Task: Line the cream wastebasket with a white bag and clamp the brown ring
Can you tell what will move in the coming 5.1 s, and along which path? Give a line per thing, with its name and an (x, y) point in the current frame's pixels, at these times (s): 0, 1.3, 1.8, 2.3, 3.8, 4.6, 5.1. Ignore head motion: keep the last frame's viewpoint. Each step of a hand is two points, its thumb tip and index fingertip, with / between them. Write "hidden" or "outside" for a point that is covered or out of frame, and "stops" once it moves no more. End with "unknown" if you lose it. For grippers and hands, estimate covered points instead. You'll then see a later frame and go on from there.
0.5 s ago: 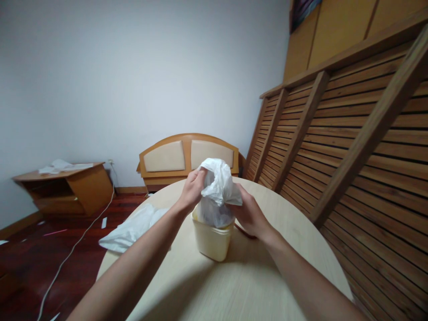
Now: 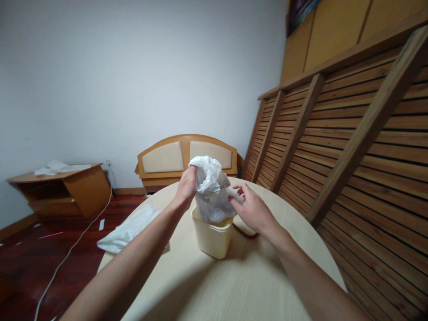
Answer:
white plastic bag: (211, 189) (216, 194) (215, 186) (217, 197) (214, 182) (221, 180) (228, 191)
right hand: (230, 196)/(230, 190) (215, 219)/(213, 214) (213, 214)/(212, 203) (214, 221)/(210, 214) (223, 168)/(232, 162) (264, 146)/(261, 155) (252, 151)/(248, 157)

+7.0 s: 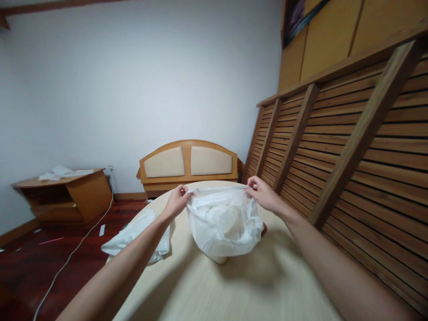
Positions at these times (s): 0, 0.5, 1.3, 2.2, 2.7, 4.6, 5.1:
white plastic bag: (224, 221) (220, 222) (218, 239) (223, 236) (223, 245) (215, 248) (220, 254)
left hand: (195, 192)/(187, 193) (191, 232)/(196, 220) (186, 261)/(188, 264) (198, 220)/(198, 211) (202, 210)/(198, 215) (202, 211)/(201, 197) (208, 242)/(182, 203)
right hand: (245, 189)/(248, 186) (235, 204)/(235, 206) (250, 270)/(251, 271) (248, 206)/(246, 203) (237, 204)/(239, 212) (231, 247)/(225, 226) (235, 240)/(237, 208)

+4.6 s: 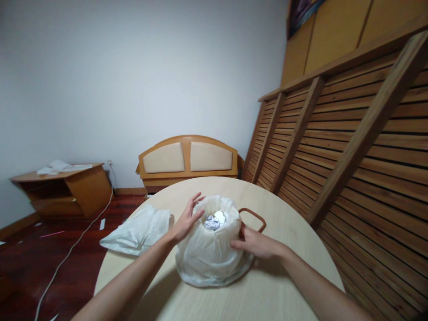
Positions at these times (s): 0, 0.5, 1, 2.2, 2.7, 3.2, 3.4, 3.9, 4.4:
white plastic bag: (214, 244) (219, 251) (215, 259) (217, 259) (219, 264) (220, 262) (221, 263) (224, 266) (226, 272)
cream wastebasket: (217, 238) (217, 240) (212, 234) (209, 228) (212, 230) (213, 231) (213, 231) (216, 232) (221, 235)
brown ring: (251, 221) (251, 221) (251, 221) (251, 221) (251, 221) (249, 219) (253, 214) (254, 212) (231, 223)
left hand: (202, 207)/(201, 193) (208, 239)/(181, 200) (210, 247)/(186, 206) (209, 236)/(186, 201) (214, 247)/(207, 214) (210, 241)/(196, 207) (213, 242)/(200, 208) (215, 247)/(202, 211) (219, 257)/(207, 212)
right hand: (230, 243)/(224, 223) (234, 237)/(237, 204) unknown

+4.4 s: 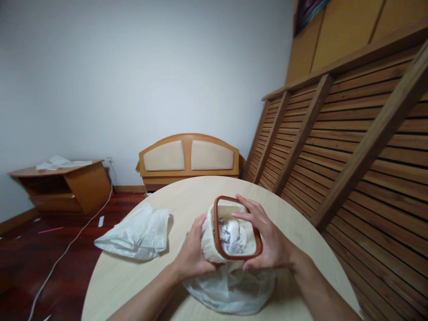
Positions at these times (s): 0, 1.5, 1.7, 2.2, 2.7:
brown ring: (237, 228) (222, 223) (220, 224) stops
left hand: (221, 264)/(209, 213) (207, 254)/(198, 206) (205, 248)/(208, 217) (203, 249)/(209, 229) (209, 250)/(207, 232)
right hand: (243, 272)/(232, 214) (233, 254)/(226, 221) (231, 257)/(224, 217) (238, 238)/(224, 216) (241, 252)/(226, 210)

